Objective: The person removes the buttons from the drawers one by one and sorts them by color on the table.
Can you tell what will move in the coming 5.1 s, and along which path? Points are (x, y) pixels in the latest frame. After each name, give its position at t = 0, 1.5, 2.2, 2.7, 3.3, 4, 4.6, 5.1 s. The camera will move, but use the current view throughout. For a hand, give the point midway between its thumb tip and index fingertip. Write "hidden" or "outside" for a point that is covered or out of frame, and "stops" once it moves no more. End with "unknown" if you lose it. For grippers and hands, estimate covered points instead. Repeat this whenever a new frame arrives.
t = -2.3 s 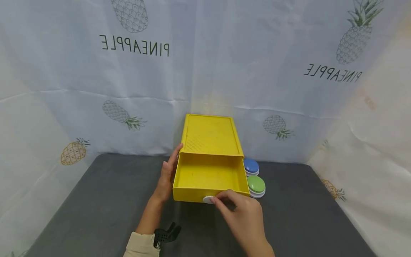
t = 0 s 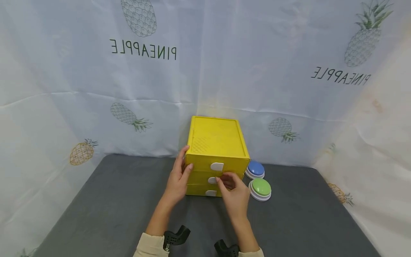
yellow drawer with white handle: (213, 178) (214, 185) (214, 190) (214, 194) stops
pink button with white base: hidden (226, 188) (226, 188) (226, 188) (226, 188) (225, 199) stops
right hand: (218, 178) (214, 194) (215, 205) (214, 216) (229, 208) (222, 194) (220, 197) (221, 198)

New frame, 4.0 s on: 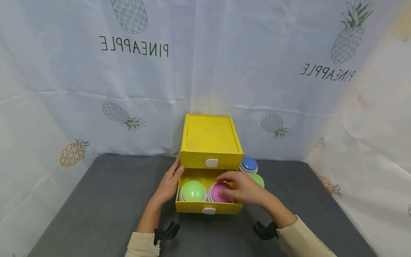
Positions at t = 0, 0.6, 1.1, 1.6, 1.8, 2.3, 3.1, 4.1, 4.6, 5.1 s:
pink button with white base: (222, 193) (219, 192) (220, 192) (220, 192) (220, 191) (221, 191) (246, 183) (258, 206) stops
right hand: (218, 190) (216, 193) (216, 194) (219, 193) (219, 194) (220, 192) (253, 179) (265, 201) (255, 205) (256, 204)

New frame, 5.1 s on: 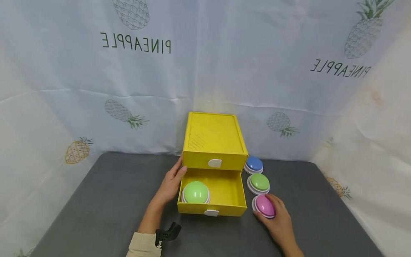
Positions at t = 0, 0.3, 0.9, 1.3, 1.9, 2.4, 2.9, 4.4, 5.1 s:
green button with white base: (196, 193) (196, 193) (196, 193) (196, 193) (195, 192) (194, 192) (196, 190) (285, 174) (286, 183)
right hand: (260, 205) (263, 202) (237, 191) (200, 187) (192, 192) (192, 192) (191, 188) (288, 174) (287, 181)

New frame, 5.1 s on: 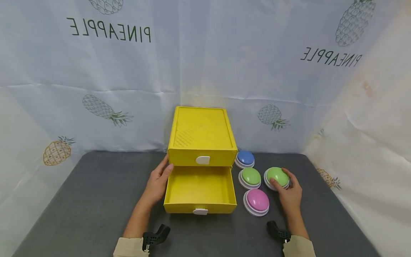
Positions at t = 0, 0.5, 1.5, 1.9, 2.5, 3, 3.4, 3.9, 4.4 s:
yellow drawer with white handle: (200, 191) (200, 191) (200, 191) (200, 191) (200, 191) (200, 191) (201, 190) (202, 184) (202, 178)
right hand: (279, 175) (278, 179) (279, 182) (283, 180) (242, 183) (209, 215) (201, 217) (204, 201) (204, 182)

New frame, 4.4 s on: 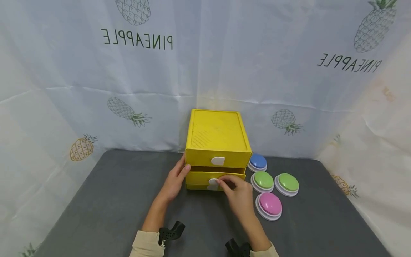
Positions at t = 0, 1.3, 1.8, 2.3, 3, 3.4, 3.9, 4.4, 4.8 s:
yellow drawer with white handle: hidden (213, 186) (213, 192) (212, 200) (211, 207) stops
blue button with white base: hidden hidden (198, 192) (198, 192) (198, 192) (198, 192) (194, 211) (194, 211) (201, 202)
right hand: (217, 182) (215, 191) (216, 202) (216, 218) (218, 228) (209, 207) (193, 209) (189, 213) (197, 201)

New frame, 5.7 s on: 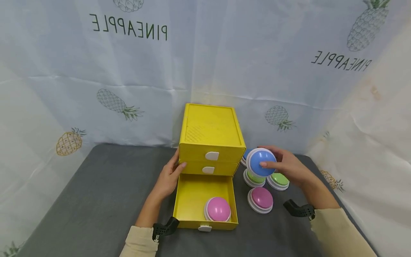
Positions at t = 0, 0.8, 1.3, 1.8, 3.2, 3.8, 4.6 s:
blue button with white base: (261, 163) (273, 155) (274, 156) (270, 158) stops
right hand: (260, 158) (278, 149) (278, 151) (277, 154) (240, 177) (215, 192) (210, 207)

